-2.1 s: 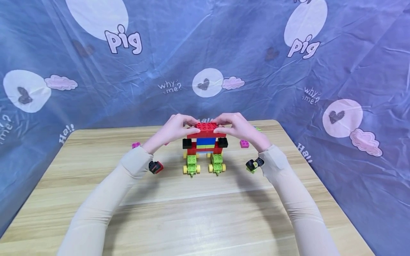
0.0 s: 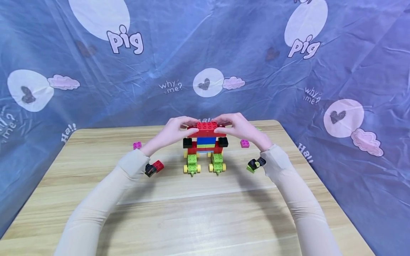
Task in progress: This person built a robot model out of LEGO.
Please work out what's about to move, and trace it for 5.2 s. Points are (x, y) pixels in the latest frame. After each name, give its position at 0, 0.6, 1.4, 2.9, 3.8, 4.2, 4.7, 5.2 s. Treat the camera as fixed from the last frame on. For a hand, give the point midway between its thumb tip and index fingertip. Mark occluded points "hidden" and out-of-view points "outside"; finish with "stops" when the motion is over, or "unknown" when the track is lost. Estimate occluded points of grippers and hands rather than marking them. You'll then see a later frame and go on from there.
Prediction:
pink square LEGO brick: (167, 140) (167, 140) (167, 140) (167, 139) (165, 128) (172, 126) (179, 126) (183, 128)
left hand: (203, 126) (181, 124) (169, 131) (169, 141) (165, 128) (172, 126) (180, 127) (185, 129)

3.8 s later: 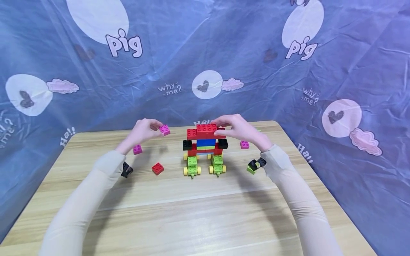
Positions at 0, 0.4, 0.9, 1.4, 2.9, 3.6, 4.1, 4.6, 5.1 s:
pink square LEGO brick: (165, 130) (172, 128) (178, 128) (183, 130) (186, 130) stops
left hand: (165, 130) (172, 128) (179, 129) (185, 130) (187, 130) stops
right hand: (217, 129) (217, 129) (218, 129) (218, 129) (223, 130) stops

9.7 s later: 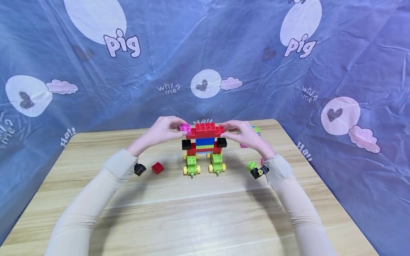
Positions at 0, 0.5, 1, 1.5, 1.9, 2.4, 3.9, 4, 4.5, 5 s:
pink square LEGO brick: (138, 150) (138, 150) (138, 150) (138, 150) (136, 148) (137, 148) (147, 139) (149, 138) (160, 130) (166, 125)
left hand: (190, 130) (183, 126) (152, 128) (137, 142) (139, 147) (139, 148) (147, 140) (150, 138) (161, 131) (168, 126)

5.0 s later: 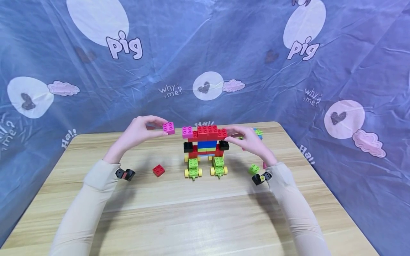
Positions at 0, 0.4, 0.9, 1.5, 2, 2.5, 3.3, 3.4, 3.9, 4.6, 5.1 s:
pink square LEGO brick: (168, 128) (174, 127) (178, 127) (180, 128) stops
left hand: (170, 128) (175, 128) (179, 128) (182, 128) stops
right hand: (228, 134) (228, 134) (228, 134) (228, 134) (228, 134) (229, 134) (220, 127) (217, 127) (204, 127) (193, 132) (193, 132)

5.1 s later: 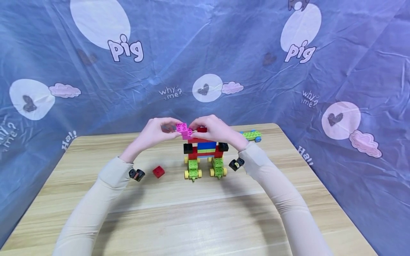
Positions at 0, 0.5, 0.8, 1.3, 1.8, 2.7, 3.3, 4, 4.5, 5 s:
right hand: (193, 133) (193, 134) (193, 134) (193, 134) (193, 134) (193, 133) (193, 134) (197, 131) (216, 124) (240, 125)

